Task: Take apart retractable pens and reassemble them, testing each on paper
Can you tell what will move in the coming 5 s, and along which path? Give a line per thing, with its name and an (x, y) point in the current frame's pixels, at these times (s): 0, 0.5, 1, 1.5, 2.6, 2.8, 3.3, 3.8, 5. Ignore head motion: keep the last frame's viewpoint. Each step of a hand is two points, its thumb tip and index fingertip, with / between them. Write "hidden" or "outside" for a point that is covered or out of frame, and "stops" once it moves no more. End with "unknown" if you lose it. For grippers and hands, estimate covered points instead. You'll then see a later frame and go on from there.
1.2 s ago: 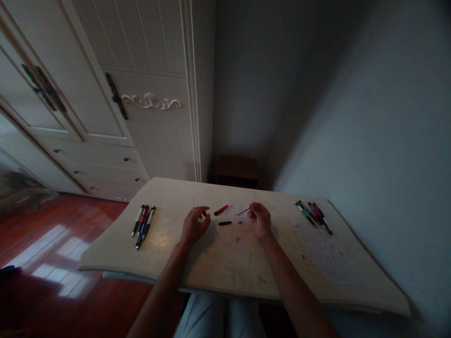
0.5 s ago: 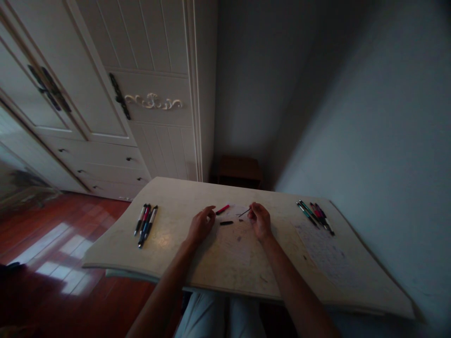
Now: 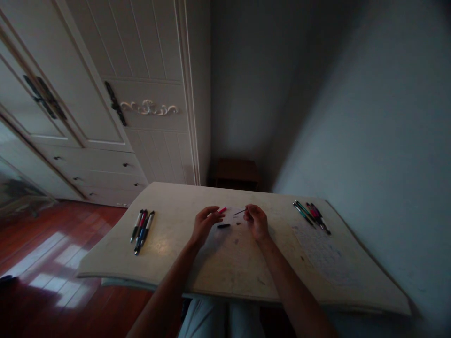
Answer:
left hand: (219, 212)/(219, 209) (219, 202)/(220, 202) (224, 204)/(224, 202) (226, 207)/(226, 205) (225, 206)/(225, 205) (226, 207)/(225, 205) (226, 207)/(226, 206) (231, 212)/(231, 212) (222, 208)/(226, 208)
right hand: (249, 206)/(247, 208) (248, 207)/(246, 205) (248, 208)/(247, 205) (249, 208)/(249, 206) (250, 207)/(249, 206) (250, 207)/(249, 206) (249, 208)/(248, 207) (249, 207)/(249, 205) (238, 216)/(235, 215)

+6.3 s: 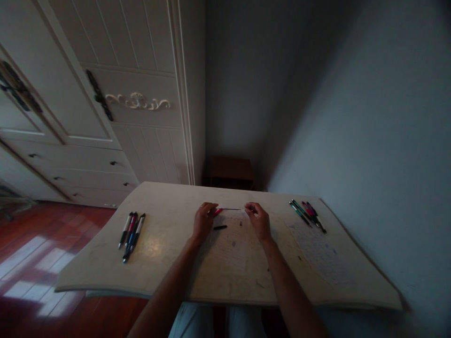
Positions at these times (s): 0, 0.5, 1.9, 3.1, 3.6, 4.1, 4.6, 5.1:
thin ink refill: (230, 208) (230, 209) (232, 210) (234, 209) (239, 204) (238, 206) (238, 206) (236, 211)
left hand: (215, 208)/(219, 206) (215, 208)/(218, 207) (215, 209)/(219, 208) (220, 212)/(219, 203) (213, 207)/(213, 207) (214, 209)/(215, 207) (213, 208)/(215, 207) (222, 214)/(223, 213)

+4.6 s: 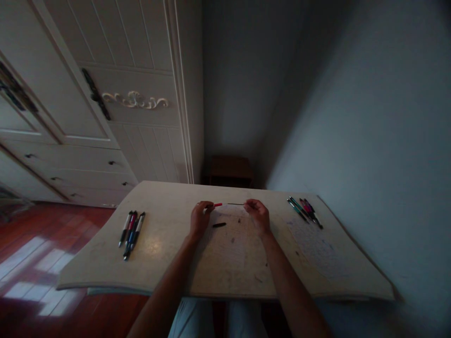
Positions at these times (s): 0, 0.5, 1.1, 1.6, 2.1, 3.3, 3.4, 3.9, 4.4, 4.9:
red pen barrel: (215, 206) (223, 211) stops
thin ink refill: (237, 204) (235, 209) (236, 208) (236, 209) (235, 208) (233, 209) (232, 211) (231, 213) (230, 213) (231, 209)
left hand: (212, 207)/(214, 205) (221, 212)/(222, 211) (222, 212)/(223, 212) (224, 212)/(224, 212) (224, 213)/(224, 211) (224, 214)/(227, 212) (224, 215)/(228, 213) (224, 216)/(228, 214) (224, 215)/(226, 214) (224, 213)/(226, 211)
right hand: (245, 206)/(247, 202) (240, 208)/(242, 205) (240, 208)/(242, 203) (241, 208)/(242, 202) (239, 208)/(242, 203) (236, 208)/(239, 204) (236, 209)/(238, 204) (234, 212)/(236, 206) (234, 212)/(236, 206) (236, 207)/(238, 201)

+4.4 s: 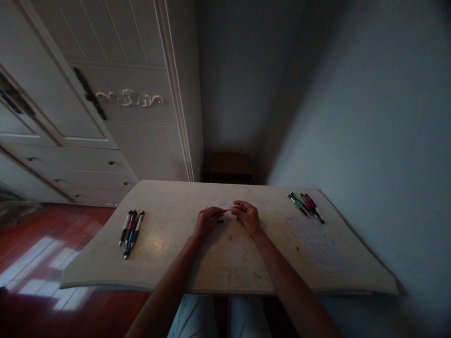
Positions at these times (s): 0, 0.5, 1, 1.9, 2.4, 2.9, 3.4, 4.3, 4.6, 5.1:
red pen barrel: (223, 211) (221, 208) (221, 208) (210, 203) (214, 202) (212, 206) (215, 207) stops
thin ink refill: (229, 210) (230, 206) (230, 204) (211, 193) (219, 193) (222, 202) (225, 206) hidden hidden hidden
black pen grip section: (220, 222) (220, 222) (220, 222) (220, 222) (216, 223) (239, 201) (238, 204) (228, 210) stops
left hand: (223, 212)/(225, 211) (222, 210)/(224, 208) (222, 209)/(224, 207) (210, 202)/(209, 197) (216, 204)/(215, 199) (213, 207)/(218, 205) (216, 208)/(220, 207) (220, 212)/(223, 209) (221, 212)/(223, 210) (222, 211)/(214, 198)
right hand: (232, 209)/(234, 203) (235, 204)/(237, 197) (235, 203)/(237, 198) (241, 202)/(241, 201) (221, 226)/(220, 220) (244, 203)/(242, 202) (244, 205)/(240, 203) (233, 210)/(232, 208) (233, 211)/(231, 209) (234, 207)/(232, 211)

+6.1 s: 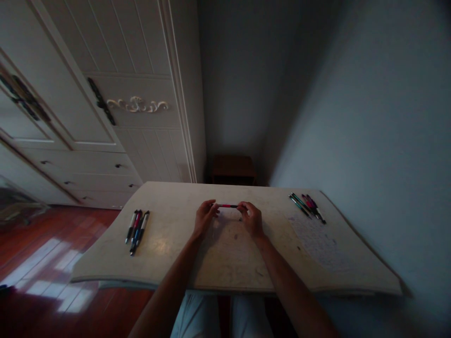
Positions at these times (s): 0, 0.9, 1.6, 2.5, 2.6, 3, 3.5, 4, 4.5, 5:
red pen barrel: (223, 206) (223, 206) (221, 205) (223, 208) (223, 205) (222, 207) (222, 208) (222, 207) (224, 209) (212, 199)
black pen grip section: (236, 207) (234, 207) (233, 208) (234, 209) (235, 208) (233, 209) (233, 208) (233, 207) (235, 210) (222, 196)
left hand: (217, 204)/(216, 201) (218, 204)/(218, 205) (215, 203)/(215, 205) (220, 207)/(217, 204) (220, 207)/(215, 198) (216, 203)/(217, 208) (217, 204)/(217, 208) (215, 202)/(215, 207) (219, 209)/(219, 206) (204, 198)/(206, 202)

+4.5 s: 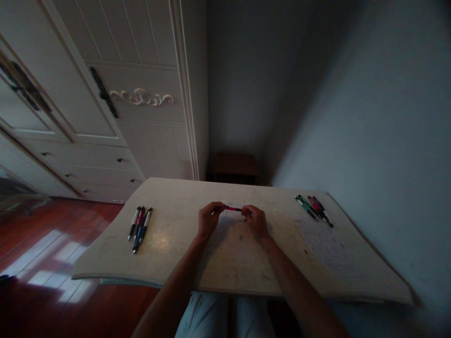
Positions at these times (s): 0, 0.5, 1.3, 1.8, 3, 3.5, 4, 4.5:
red pen barrel: (229, 208) (217, 198) (220, 201) (223, 204) (224, 204) (226, 205) stops
black pen grip section: (240, 210) (228, 195) (232, 200) (236, 206) stops
small pen tip cone: hidden (246, 219) (246, 212) (246, 205) stops
left hand: (224, 208)/(224, 206) (209, 197)/(210, 201) (211, 197)/(212, 202) (217, 199)/(217, 204) (217, 199)/(217, 203) (219, 200)/(218, 203) (221, 202)/(216, 195) (221, 202)/(218, 199)
right hand: (243, 209)/(241, 213) (248, 205)/(247, 202) (244, 209)/(244, 211) (246, 206)/(244, 204) (244, 209)/(243, 206) stops

